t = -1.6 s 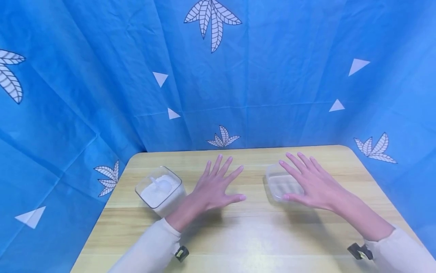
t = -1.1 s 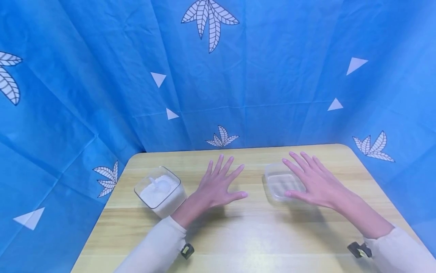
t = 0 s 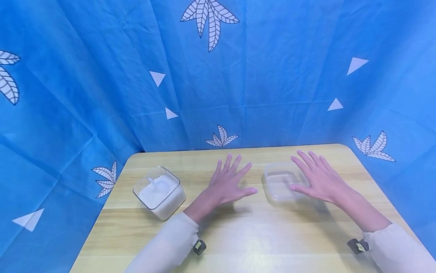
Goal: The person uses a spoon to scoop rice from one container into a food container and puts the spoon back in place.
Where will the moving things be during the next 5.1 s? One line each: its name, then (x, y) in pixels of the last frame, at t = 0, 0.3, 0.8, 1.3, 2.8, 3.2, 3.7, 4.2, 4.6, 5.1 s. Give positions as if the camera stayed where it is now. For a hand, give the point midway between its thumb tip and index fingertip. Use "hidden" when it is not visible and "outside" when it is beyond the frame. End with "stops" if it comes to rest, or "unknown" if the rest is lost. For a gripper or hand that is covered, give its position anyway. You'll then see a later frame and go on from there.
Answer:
left hand: (250, 177) (253, 177) (259, 178) (262, 178) (267, 179) (269, 178) (267, 181) (266, 180) (265, 180) (260, 182)

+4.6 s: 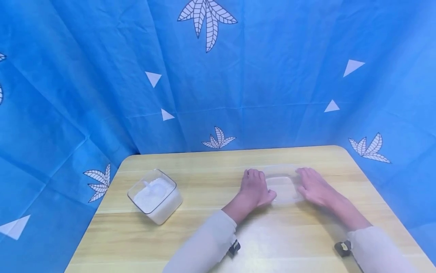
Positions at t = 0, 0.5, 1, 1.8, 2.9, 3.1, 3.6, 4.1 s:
clear shallow square food container: (281, 185) (277, 186) (270, 189) (260, 190) (248, 191) stops
left hand: (263, 182) (258, 184) (251, 187) (241, 192) (229, 193) (227, 193) stops
right hand: (296, 178) (292, 180) (285, 182) (275, 184) (263, 185) stops

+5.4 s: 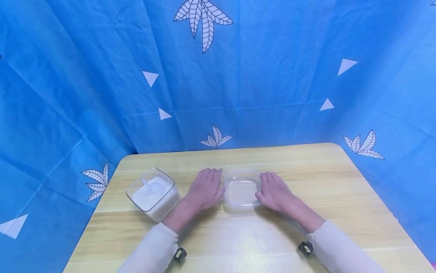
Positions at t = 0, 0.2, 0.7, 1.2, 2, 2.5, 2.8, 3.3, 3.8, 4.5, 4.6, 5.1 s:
left hand: (220, 177) (218, 178) (209, 177) (195, 174) (171, 176) (153, 181) (148, 183) (143, 188) (140, 181) (135, 179) stops

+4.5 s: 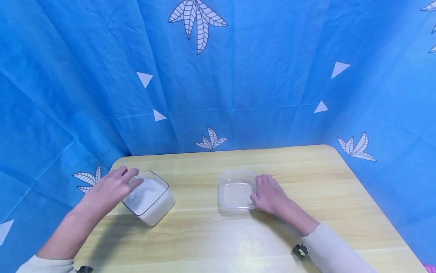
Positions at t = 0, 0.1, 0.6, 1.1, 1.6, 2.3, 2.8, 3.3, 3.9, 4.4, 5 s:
translucent plastic scoop: (144, 189) (144, 189) (144, 194) (141, 197) (138, 196) (141, 192) (139, 191) (140, 188) (143, 183) (152, 176) (171, 170)
left hand: (128, 182) (127, 182) (129, 181) (130, 184) (126, 187) (124, 192) (118, 194) (117, 193) (120, 189) (131, 182) (150, 175)

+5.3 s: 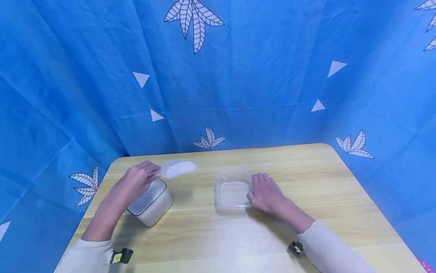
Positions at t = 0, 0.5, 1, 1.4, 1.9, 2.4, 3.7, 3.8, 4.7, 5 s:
translucent plastic scoop: (176, 169) (189, 169) (201, 172) (210, 176) (216, 178) (221, 177) (227, 181) (227, 181) (228, 185) (225, 181)
left hand: (156, 173) (170, 173) (181, 176) (191, 178) (199, 177) (203, 176) (207, 175) (209, 175) (214, 178) (208, 174)

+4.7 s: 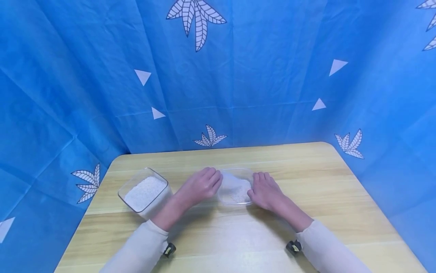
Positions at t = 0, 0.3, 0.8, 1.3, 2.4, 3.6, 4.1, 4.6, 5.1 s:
translucent plastic scoop: (230, 182) (226, 179) (207, 169) (194, 165) (155, 164) (134, 178) (135, 185) (141, 188) (141, 190)
left hand: (215, 175) (209, 172) (185, 169) (172, 168) (130, 169) (107, 181) (108, 183) (121, 184) (123, 186)

